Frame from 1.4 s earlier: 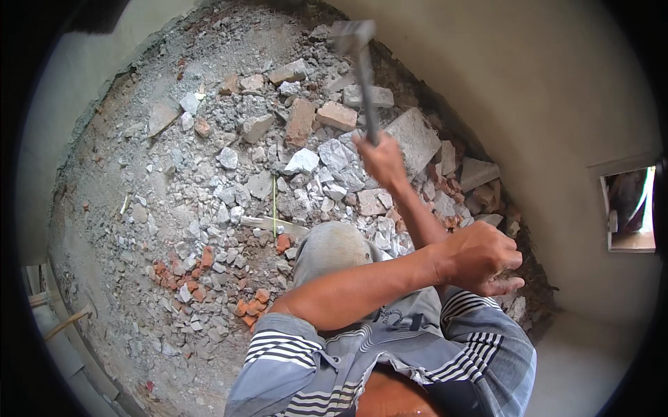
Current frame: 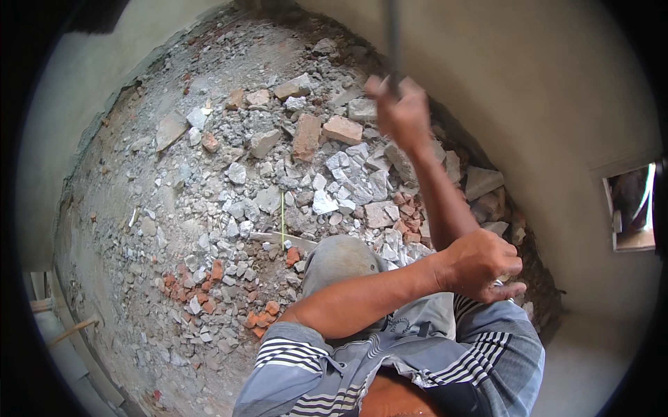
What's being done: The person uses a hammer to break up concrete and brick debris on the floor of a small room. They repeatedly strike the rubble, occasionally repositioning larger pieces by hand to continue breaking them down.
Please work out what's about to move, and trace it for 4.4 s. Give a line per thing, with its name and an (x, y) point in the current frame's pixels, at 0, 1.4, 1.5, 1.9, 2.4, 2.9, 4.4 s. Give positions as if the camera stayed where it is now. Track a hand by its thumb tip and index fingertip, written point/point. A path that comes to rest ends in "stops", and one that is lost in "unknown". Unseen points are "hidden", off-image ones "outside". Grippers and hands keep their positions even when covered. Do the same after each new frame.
metal hammer: (392, 31) (355, 63) (444, 20) (320, 175) (481, 73) (370, 18) (333, 145)
left hand: (518, 288)/(504, 274) (519, 268)/(500, 255) (518, 277)/(500, 261) (511, 269)/(494, 255) (514, 270)/(492, 257) (514, 251)/(499, 239) (509, 254)/(496, 241)
right hand: (375, 89)/(379, 103) (349, 124)/(355, 135) (390, 62)/(394, 81) (334, 206)/(342, 205) (377, 66)/(379, 72) (371, 77)/(372, 84) (341, 178)/(338, 186)

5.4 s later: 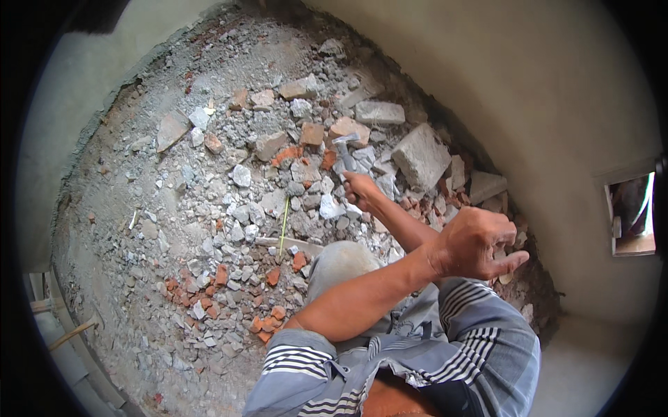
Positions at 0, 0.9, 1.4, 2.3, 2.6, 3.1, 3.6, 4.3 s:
metal hammer: (347, 160) (409, 57) (378, 149) (389, 20) (334, 145) (534, 4) (412, 93) (419, 91)
left hand: (519, 260)/(503, 248) (523, 255)/(502, 244) (520, 254)/(498, 244) (520, 247)/(503, 237) (516, 246)/(494, 239) (517, 246)/(504, 238) (515, 232)/(499, 227) (508, 236)/(500, 228)
right hand: (342, 168)/(342, 177) (406, 100)/(409, 108) (374, 175)/(379, 181) (380, 78)/(380, 87) (345, 168)/(352, 164) (507, 22)/(487, 32) (411, 123)/(411, 138) (412, 119)/(410, 132)

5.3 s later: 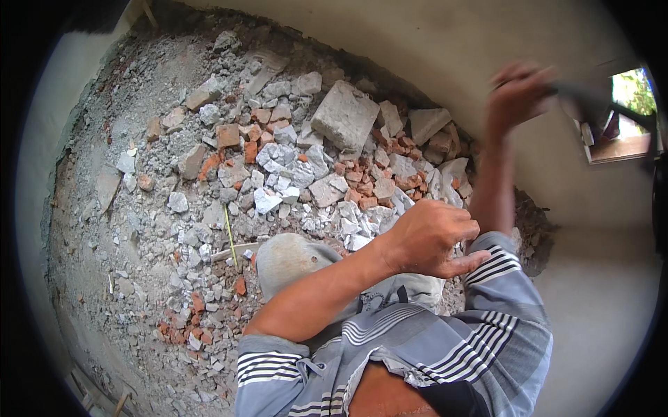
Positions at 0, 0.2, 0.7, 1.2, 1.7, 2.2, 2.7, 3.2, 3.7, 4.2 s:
metal hammer: (595, 100) (370, 161) (597, 104) (497, 36) (393, 153) (521, 32) (391, 125) (388, 117) (569, 50) (474, 30)
left hand: (480, 258)/(457, 242) (477, 249)/(456, 234) (481, 263)/(460, 247) (478, 259)/(456, 243) (476, 253)/(459, 235) (474, 252)/(457, 237) (474, 253)/(455, 239) (475, 249)/(451, 235) (476, 245)/(454, 231) (476, 238)/(456, 224)
right hand: (541, 69)/(524, 56) (376, 171)/(381, 176) (512, 74)/(511, 75) (481, 86)/(478, 91) (402, 182)/(403, 173) (506, 53)/(493, 59) (384, 145)/(383, 154) (385, 128)/(395, 138) (498, 43)/(485, 53) (453, 79)/(451, 76)

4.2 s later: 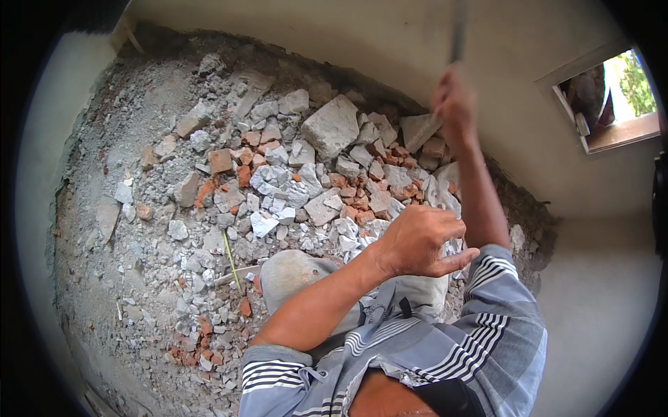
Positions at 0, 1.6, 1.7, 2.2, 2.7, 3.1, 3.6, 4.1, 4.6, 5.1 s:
metal hammer: (457, 31) (360, 138) (363, 140) (486, 81) (462, 41) (376, 158) (474, 63) (501, 8) (376, 80) (357, 161)
left hand: (470, 254)/(449, 242) (466, 260)/(450, 250) (466, 260)/(451, 250) (464, 264)/(447, 253) (470, 270)/(447, 257) (467, 268)/(451, 254) (467, 269)/(443, 256) (468, 262)/(449, 247) (466, 263)/(451, 250) (474, 276)/(452, 262)
right hand: (439, 85)/(437, 83) (364, 138)/(370, 143) (362, 150)/(366, 156) (431, 101)/(422, 101) (442, 76)/(435, 94) (383, 175)/(392, 185) (406, 80)/(403, 85) (446, 39)/(451, 25) (385, 112)/(386, 127) (356, 187)/(365, 186)

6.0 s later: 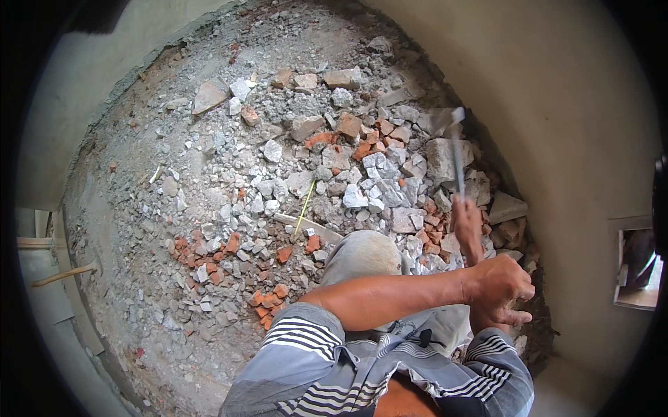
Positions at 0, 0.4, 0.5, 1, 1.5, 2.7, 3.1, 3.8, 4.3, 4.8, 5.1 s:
metal hammer: (457, 158) (379, 217) (382, 210) (396, 119) (362, 206) (360, 149) (495, 7) (438, 15) (421, 37) (396, 90) (453, 47)
left hand: (520, 320)/(512, 299) (521, 314)/(511, 294) (522, 311)/(512, 292) (525, 300)/(513, 281) (525, 299)/(514, 281) (528, 275)/(515, 260) (527, 263)/(514, 248) (526, 242)/(511, 232) (524, 238)/(517, 225) (504, 221)/(497, 208) (515, 212)/(505, 206)
right hand: (456, 200)/(452, 216) (391, 246)/(395, 254) (394, 240)/(397, 248) (394, 168)/(401, 164) (364, 229)/(364, 235) (363, 173)/(366, 184) (453, 28)/(444, 38) (416, 48)/(417, 55) (418, 63)/(418, 74) (396, 107)/(399, 112) (434, 86)/(434, 93)

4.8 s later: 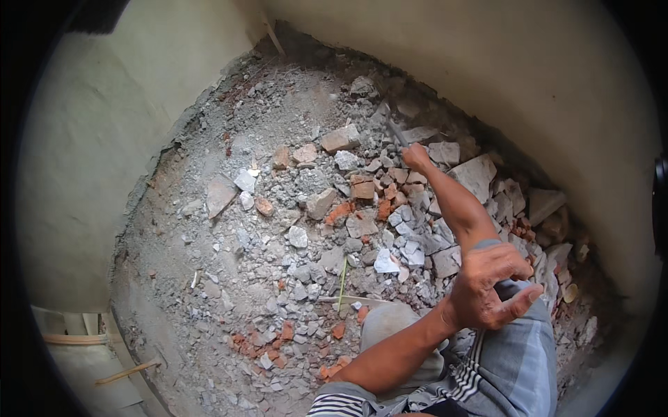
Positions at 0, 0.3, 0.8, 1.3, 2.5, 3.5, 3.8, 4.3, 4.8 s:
metal hammer: (396, 130) (432, 65) (417, 72) (379, 152) (370, 84) (392, 181) (428, 216) (453, 269) (454, 270)
left hand: (535, 290)/(527, 275) (548, 268)/(537, 262) (558, 264)/(548, 261) (546, 274)/(537, 266) (534, 261)/(523, 255) (545, 267)/(529, 259) (481, 190)/(477, 187) (316, 204)/(301, 190) (314, 206)/(303, 193)
right hand: (402, 148)/(407, 152) (430, 118)/(433, 124) (428, 113)/(429, 127) (380, 171)/(388, 178) (368, 136)/(373, 130) (402, 211)/(408, 222) (446, 250)/(445, 257) (453, 295)/(454, 298) (449, 294)/(448, 300)

